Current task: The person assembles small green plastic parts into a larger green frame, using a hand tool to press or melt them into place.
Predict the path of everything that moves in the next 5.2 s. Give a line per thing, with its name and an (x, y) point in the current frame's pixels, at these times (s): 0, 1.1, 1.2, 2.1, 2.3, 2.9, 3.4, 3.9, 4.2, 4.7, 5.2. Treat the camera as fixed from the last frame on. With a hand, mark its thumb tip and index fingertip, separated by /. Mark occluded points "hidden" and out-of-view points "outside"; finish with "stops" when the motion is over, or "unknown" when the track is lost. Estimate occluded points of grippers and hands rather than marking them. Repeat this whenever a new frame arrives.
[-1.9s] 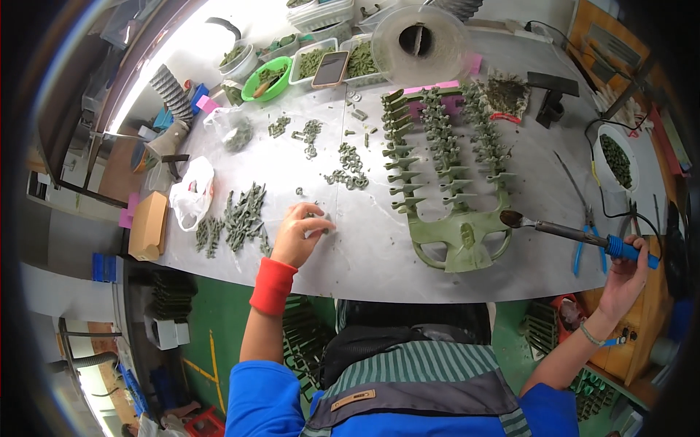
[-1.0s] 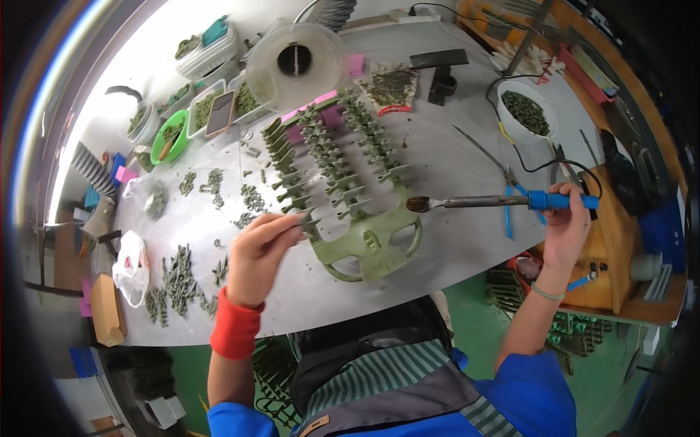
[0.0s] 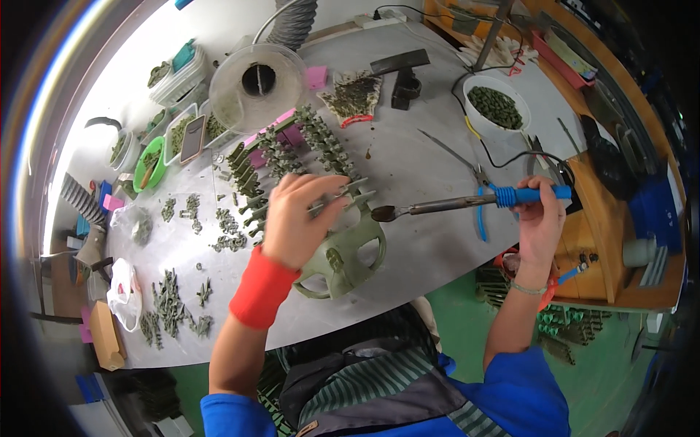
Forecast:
soldering iron with blue handle: (472, 201) (508, 157) (508, 156) (503, 168) (507, 164) (487, 167) (455, 190) (364, 216) (350, 214) (372, 226) (371, 225)
large green three-pronged frame: (308, 203) (229, 256) (262, 225) (299, 189) (310, 188) (299, 203) stops
small green plastic part: hidden hidden hidden hidden hidden hidden (241, 270) (272, 230) (278, 225) (278, 236) hidden
left hand: (342, 206)/(344, 191) (249, 388)/(246, 293) (359, 344)/(303, 298) (393, 234)/(357, 219) (394, 232)/(360, 219) (216, 290)/(211, 291) (236, 280)/(237, 269) (263, 240)/(263, 232) (268, 235)/(269, 225) (221, 243)/(219, 239) (221, 282)/(220, 272)
right hand: (546, 186)/(535, 184) (576, 173)/(565, 167) (575, 174)/(565, 169) (574, 184)/(563, 180) (580, 186)/(570, 180) (568, 179)/(557, 173) (542, 182)/(527, 177) (436, 185)/(421, 189) (414, 187)/(401, 190) (453, 187)/(439, 192) (451, 188)/(436, 192)

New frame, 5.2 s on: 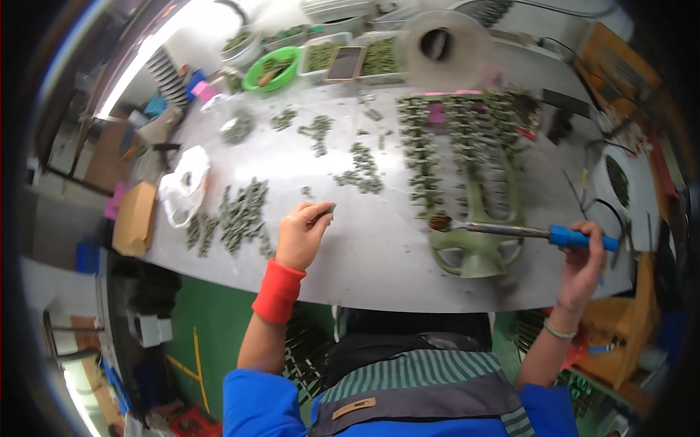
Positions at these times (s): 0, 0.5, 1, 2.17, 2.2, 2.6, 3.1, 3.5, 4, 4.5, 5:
soldering iron with blue handle: (525, 232) (520, 226) (529, 242) (554, 228) (556, 227) (551, 209) (555, 218) (551, 229) (559, 227) (552, 216) (553, 222)
small green plastic part: (330, 209) (436, 205) (434, 213) hidden hidden hidden hidden hidden hidden hidden hidden
small green plastic part: hidden hidden hidden (450, 189) (456, 187) (477, 174) hidden hidden hidden hidden hidden
small green plastic part: hidden hidden hidden hidden hidden hidden hidden hidden (387, 200) (478, 188) hidden
left hand: (328, 218)/(331, 206) (420, 211)/(428, 200) (420, 200)/(421, 185) (432, 196)/(435, 186) (444, 193)/(446, 183) (466, 177)/(467, 172) (466, 177)/(468, 169) (270, 228)/(267, 223) (380, 206)/(383, 192) (465, 192)/(469, 186) (466, 189)/(468, 181)
right hand: (598, 234)/(586, 232) (581, 228)/(570, 226) (599, 238)/(588, 239) (618, 238)/(608, 234) (618, 235)/(608, 232) (602, 218)/(593, 213) (614, 228)/(603, 221) (620, 236)/(610, 232) (622, 238)/(612, 232) (606, 222)/(595, 218) (613, 229)/(599, 223)

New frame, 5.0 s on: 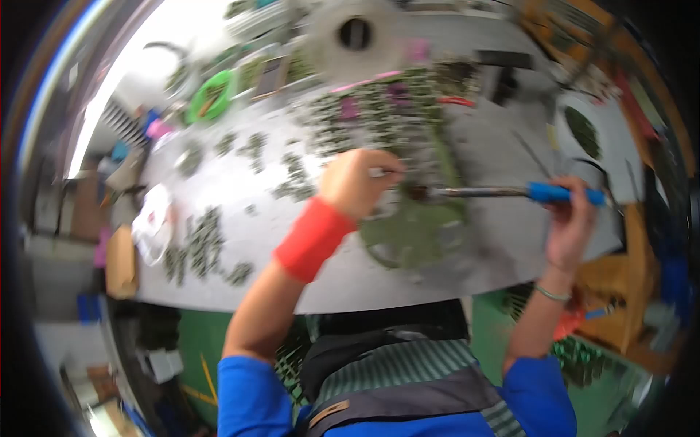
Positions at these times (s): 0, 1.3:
left hand: (396, 176)/(398, 167) (395, 197)/(399, 188)

